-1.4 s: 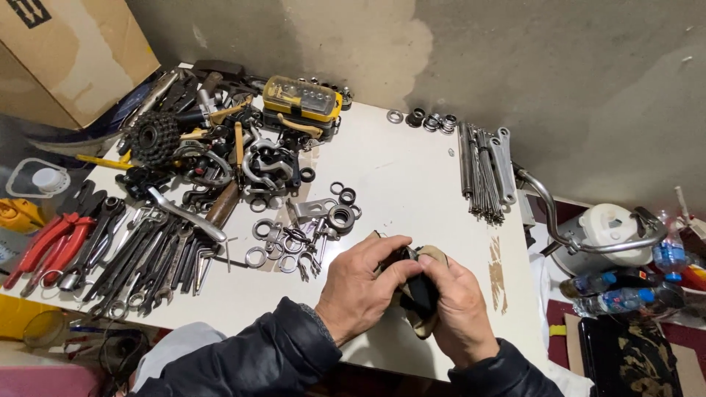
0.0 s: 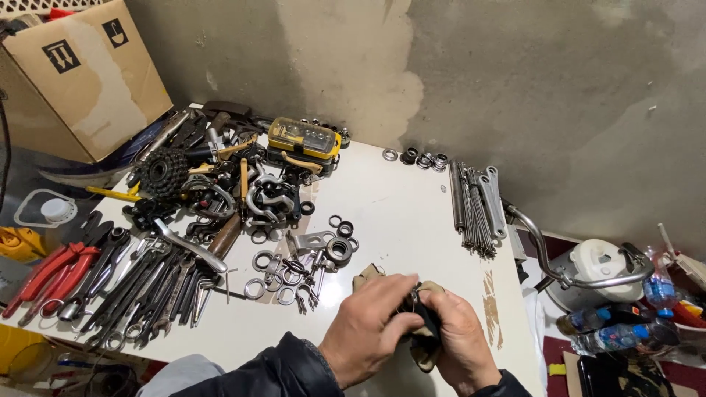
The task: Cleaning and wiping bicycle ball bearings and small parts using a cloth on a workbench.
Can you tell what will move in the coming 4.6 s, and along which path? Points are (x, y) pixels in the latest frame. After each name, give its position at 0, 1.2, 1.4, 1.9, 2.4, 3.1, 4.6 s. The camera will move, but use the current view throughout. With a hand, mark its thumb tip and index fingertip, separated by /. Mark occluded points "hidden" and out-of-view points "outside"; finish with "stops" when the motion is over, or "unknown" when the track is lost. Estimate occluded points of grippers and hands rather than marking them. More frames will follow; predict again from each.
steel bearing ring: (414, 298) (408, 292) (410, 296) (408, 294) (409, 295) (405, 291) (398, 287)
left hand: (419, 314)/(417, 280) (415, 304)/(408, 285) (406, 291)/(408, 307) (406, 290)/(395, 314) (416, 306)/(412, 287) (411, 293)/(407, 307) (406, 292)/(398, 267)
right hand: (423, 293)/(425, 309) (422, 289)/(419, 301) (419, 293)/(418, 304) (418, 289)/(429, 312) (423, 289)/(423, 308) (419, 287)/(428, 308) (420, 289)/(405, 286)

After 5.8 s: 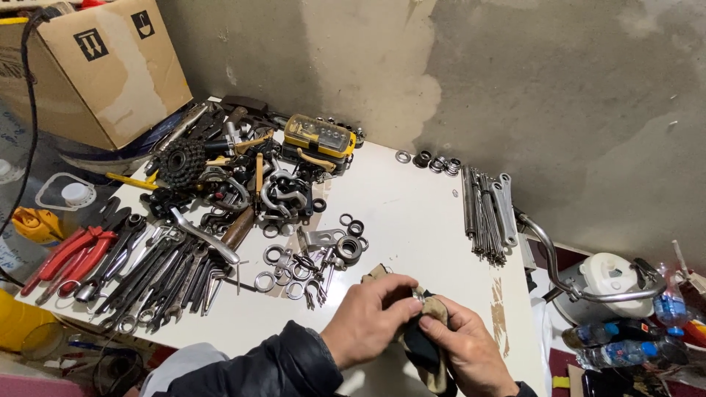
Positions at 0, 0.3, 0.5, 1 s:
left hand: (419, 303)/(418, 289) (420, 295)/(416, 280) (415, 283)/(420, 296) (419, 288)/(416, 305)

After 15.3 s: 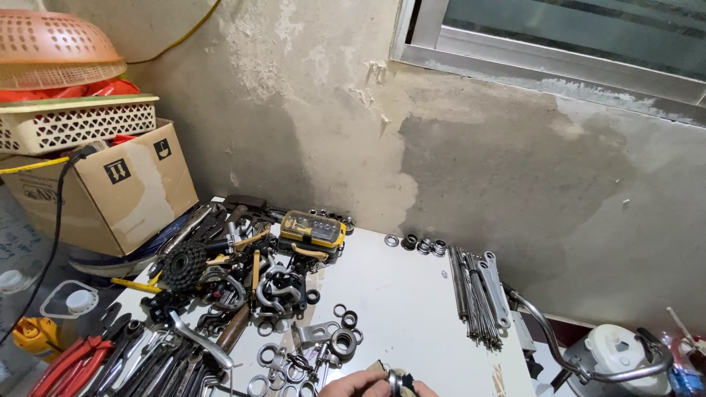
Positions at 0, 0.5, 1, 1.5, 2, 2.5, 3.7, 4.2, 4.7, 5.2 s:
camouflage cloth: hidden hidden outside (397, 396) outside outside stops
steel bearing ring: hidden (394, 389) (370, 368) (358, 357) (377, 383) (383, 384) (389, 393) stops

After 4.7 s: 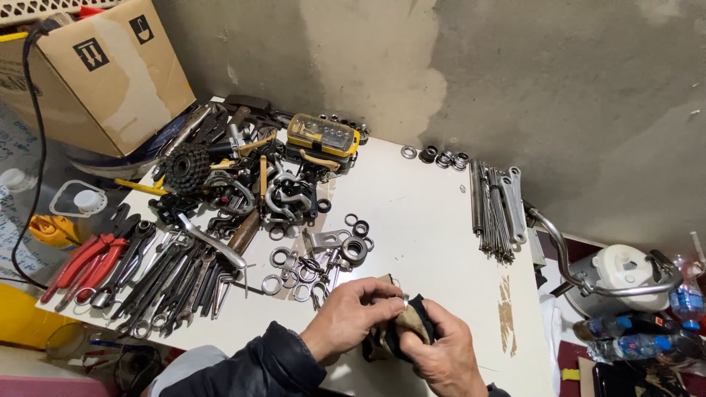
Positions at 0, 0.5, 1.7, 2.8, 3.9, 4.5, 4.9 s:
steel bearing ring: (402, 300) (400, 298) (400, 303) (407, 301) (396, 304) (390, 288) (385, 281)
left hand: (402, 304)/(402, 297) (400, 300)/(399, 300) (393, 300)/(396, 304) (399, 304)/(402, 296) (396, 299)/(390, 317) (385, 284)/(391, 289) (377, 274)/(386, 285)
right hand: (401, 330)/(404, 327) (401, 329)/(406, 330) (404, 337)/(416, 336) (406, 321)/(413, 326) (403, 333)/(420, 337) (422, 308)/(415, 301) (430, 309)/(445, 304)

